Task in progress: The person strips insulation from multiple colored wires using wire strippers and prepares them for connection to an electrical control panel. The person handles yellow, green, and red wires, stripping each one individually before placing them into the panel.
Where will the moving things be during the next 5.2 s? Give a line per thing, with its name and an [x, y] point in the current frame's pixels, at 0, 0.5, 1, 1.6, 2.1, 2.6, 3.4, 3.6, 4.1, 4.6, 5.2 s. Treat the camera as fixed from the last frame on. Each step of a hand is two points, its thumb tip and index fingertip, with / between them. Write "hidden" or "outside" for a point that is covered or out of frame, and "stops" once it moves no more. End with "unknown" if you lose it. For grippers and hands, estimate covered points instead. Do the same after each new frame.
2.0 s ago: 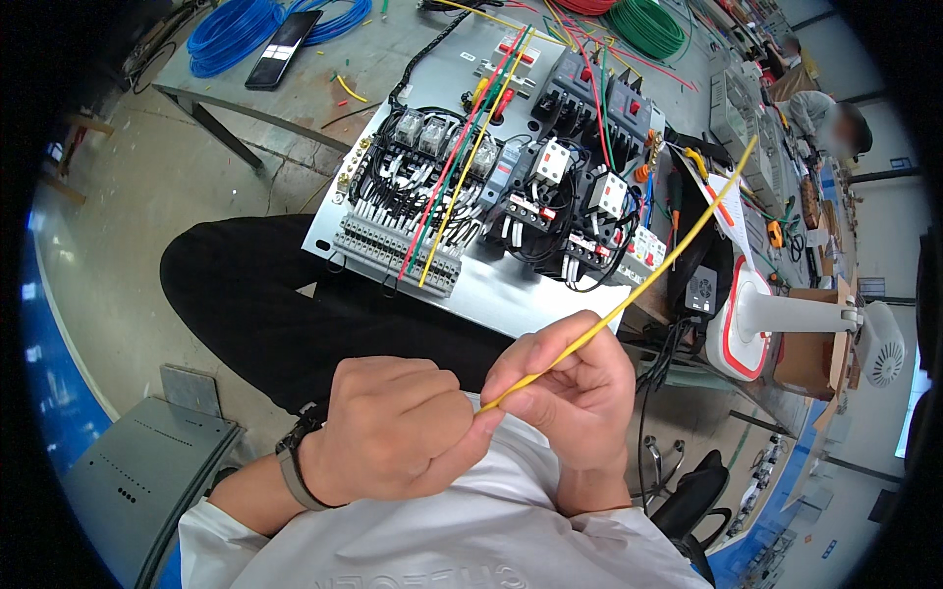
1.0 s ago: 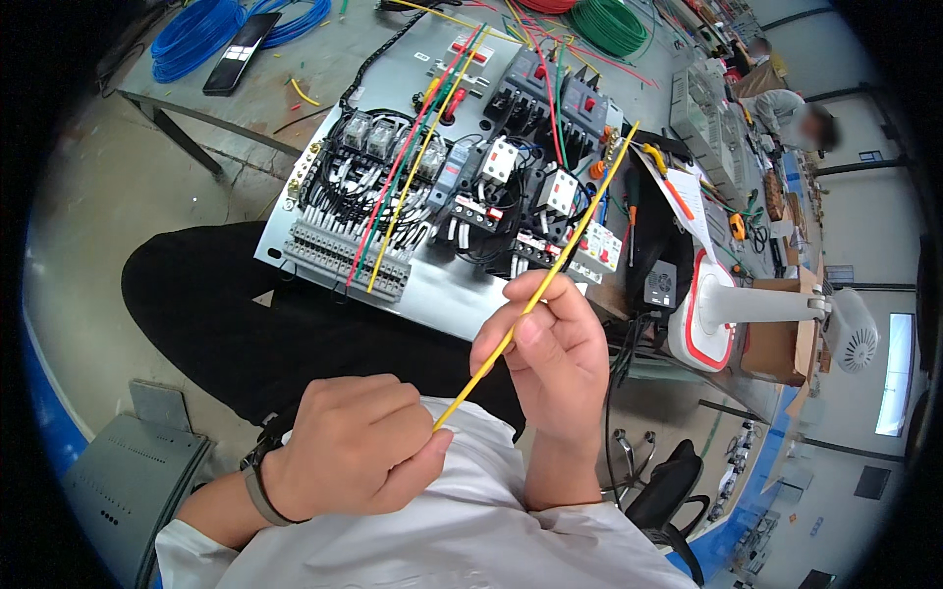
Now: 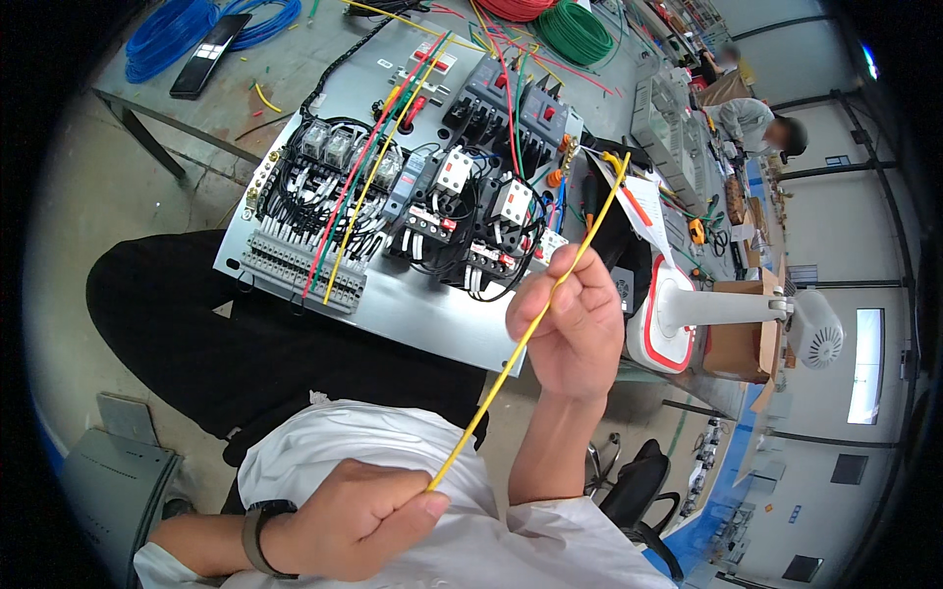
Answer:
yellow wire: [532, 327] [536, 351] [469, 335] [349, 387] [340, 382] [415, 364] [462, 308] [457, 319] [471, 310] [481, 281] [499, 300]
left hand: [441, 505]/[403, 523] [443, 530]/[413, 545] [348, 458]/[340, 453] [355, 398]/[386, 343] [357, 394]/[383, 342] [338, 419]/[364, 390] [352, 413]/[394, 411] [324, 384]/[381, 411] [347, 416]/[390, 416] [350, 421]/[379, 409] [359, 425]/[369, 389]
right hand: [571, 291]/[556, 265] [626, 226]/[612, 210] [626, 229]/[600, 217] [512, 312]/[469, 299] [505, 303]/[458, 295] [593, 267]/[563, 250] [479, 310]/[453, 292] [496, 297]/[471, 282] [481, 311]/[464, 291] [427, 350]/[403, 333] [433, 370]/[413, 348]

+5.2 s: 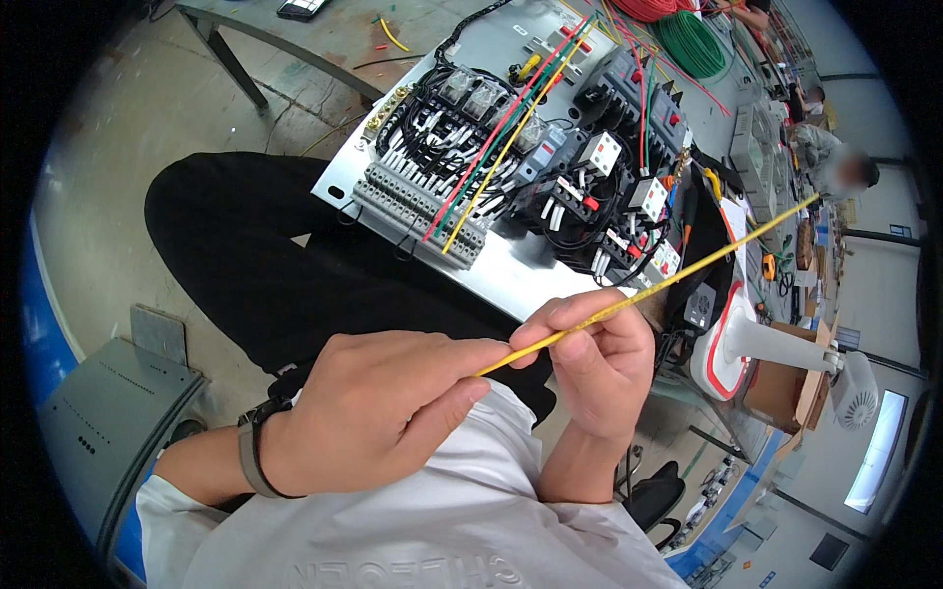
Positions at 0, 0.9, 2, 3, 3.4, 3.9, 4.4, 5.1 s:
yellow wire: [653, 290] [664, 295] [663, 319] [671, 319] [640, 301] [641, 303] [631, 291] [622, 273]
left hand: [476, 389]/[500, 352] [472, 393]/[497, 360] [464, 388]/[462, 381] [489, 422]/[436, 414] [474, 400]/[460, 382] [471, 408]/[490, 370] [517, 439]/[478, 441] [549, 427]/[497, 446]
right hand: [570, 344]/[552, 318] [559, 357]/[550, 330] [510, 384]/[535, 352] [495, 400]/[520, 373] [612, 333]/[562, 321] [608, 339]/[563, 332] [657, 291]/[600, 298] [655, 254]/[614, 211]

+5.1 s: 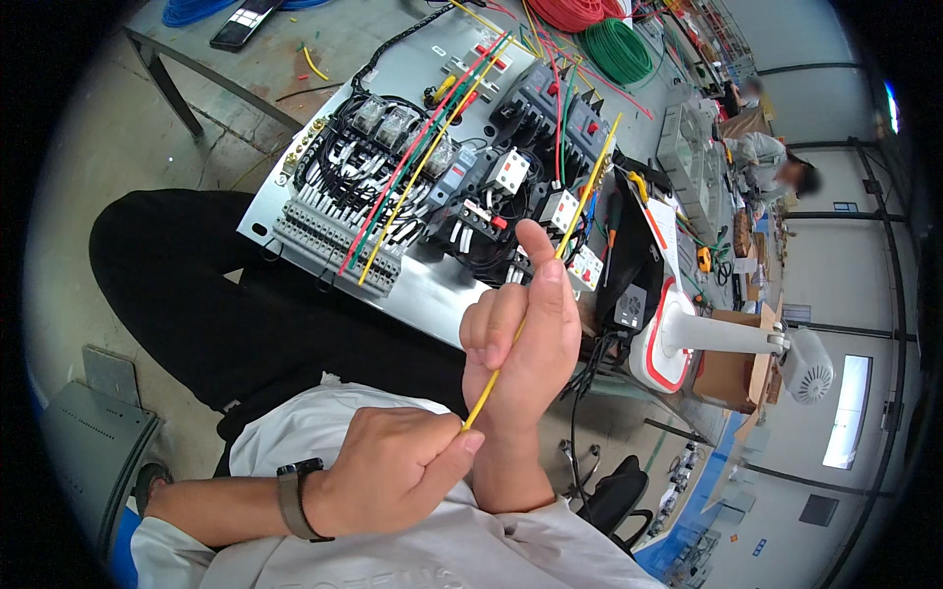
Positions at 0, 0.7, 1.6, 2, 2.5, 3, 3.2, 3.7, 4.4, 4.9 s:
yellow wire: [541, 286] [558, 299] [435, 110] [441, 129] [427, 134] stops
left hand: [476, 442]/[429, 465] [448, 460]/[398, 471] [373, 226]/[339, 246] [368, 236]/[330, 251] [217, 225]/[196, 247] [239, 188]/[213, 205] [243, 188]/[217, 201] [233, 201]/[208, 206] [233, 222]/[227, 209] [226, 227]/[229, 209]
right hand: [564, 266]/[521, 228] [669, 118]/[628, 104] [581, 325]/[578, 310] [449, 345]/[440, 330] [368, 335]/[369, 325] [381, 293]/[386, 277] [392, 306]/[396, 293] [396, 347]/[402, 348] [394, 348]/[406, 340] [577, 296]/[565, 290]

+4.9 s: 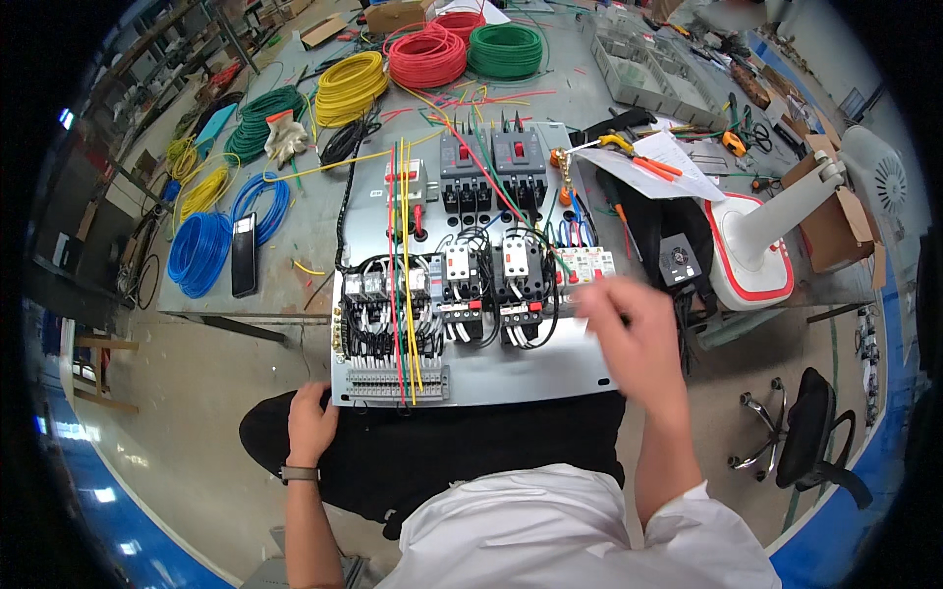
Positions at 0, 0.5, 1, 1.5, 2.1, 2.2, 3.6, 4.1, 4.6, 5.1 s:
green wire: [497, 162] [497, 162] [496, 169] [513, 235] [525, 305] [524, 303] [555, 301] [584, 296] [618, 348] [511, 383]
left hand: [333, 401]/[329, 388] [301, 382]/[309, 384] [402, 415]/[404, 409] [481, 442]/[480, 440] [485, 461]/[479, 468] [484, 465]/[486, 472] [541, 467]/[524, 516] [549, 468]/[532, 530] [566, 522]/[532, 560] [447, 482]/[451, 482]
right hand: [577, 312]/[572, 310] [543, 237]/[554, 252] [540, 226]/[555, 243] [509, 349]/[510, 345] [478, 437]/[479, 413] [479, 440]/[481, 417] [551, 352]/[510, 325] [581, 301]/[542, 286] [637, 166]/[610, 155] [571, 234]/[532, 249]

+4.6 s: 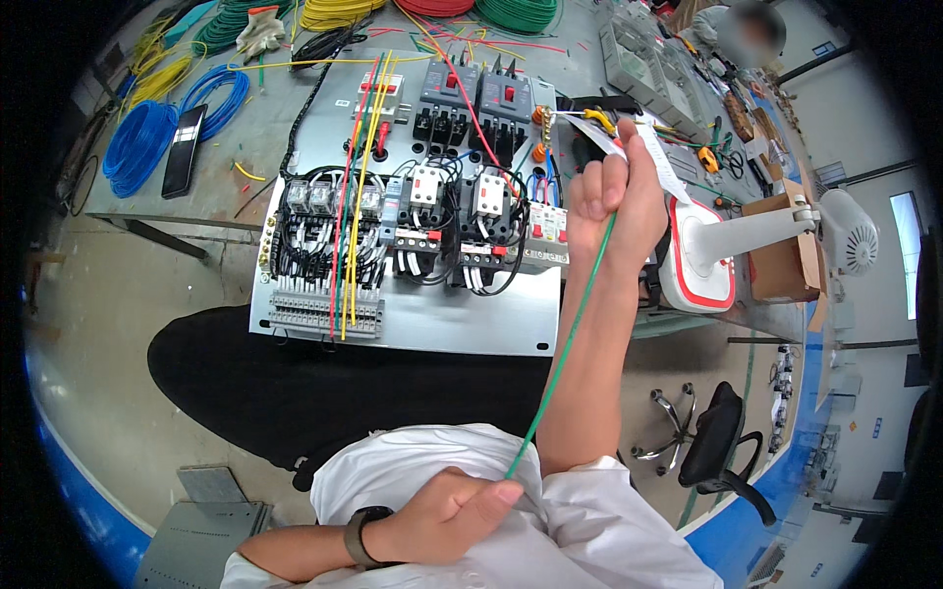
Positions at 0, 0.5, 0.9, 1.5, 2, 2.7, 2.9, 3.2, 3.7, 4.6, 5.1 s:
green wire: [581, 312] [458, 329] [394, 380] [373, 412] [375, 418] [382, 423] [380, 422] [375, 421] [371, 426] [469, 358] [492, 363]
left hand: [511, 491]/[468, 530] [379, 436]/[382, 436] [360, 417]/[370, 413] [387, 414]/[395, 394] [394, 414]/[403, 393] [401, 416]/[410, 396] [399, 416]/[406, 397] [400, 423]/[401, 395] [398, 419]/[415, 382] [402, 432]/[414, 392] [398, 451]/[426, 400]
right hand: [641, 141]/[616, 122] [569, 181]/[516, 187] [525, 279]/[456, 275] [471, 332]/[445, 323] [447, 354]/[422, 341] [432, 381]/[432, 352] [431, 378]/[430, 352] [491, 333]/[455, 330] [498, 348]/[457, 356] [522, 322]/[487, 325] [554, 313]/[520, 319]

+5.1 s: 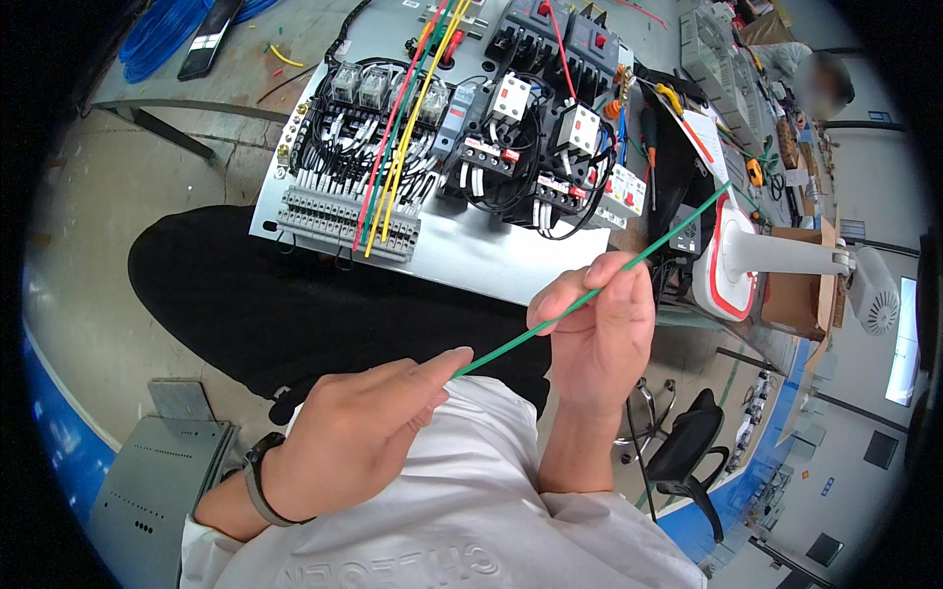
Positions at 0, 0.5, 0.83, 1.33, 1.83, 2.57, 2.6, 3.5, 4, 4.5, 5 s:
green wire: [554, 320] [574, 307] [592, 280] [600, 289] [598, 279] [608, 295] [608, 293] [602, 268] [592, 248] [617, 260] [610, 248]
left hand: [415, 405]/[465, 349] [425, 404]/[454, 379] [446, 403]/[474, 397] [446, 422]/[424, 410] [468, 426]/[421, 433] [471, 458]/[421, 461] [473, 457]/[424, 461] [504, 440]/[445, 458] [502, 429]/[451, 446] [476, 424]/[451, 450] [453, 383]/[457, 434]
right hand: [634, 279]/[593, 276] [672, 254]/[638, 246] [579, 304]/[549, 291] [566, 326]/[567, 297] [535, 354]/[551, 315] [670, 235]/[650, 208] [670, 234]/[648, 207] [598, 294]/[576, 278] [581, 305]/[540, 289] [608, 294]/[576, 270] [549, 339]/[535, 306]

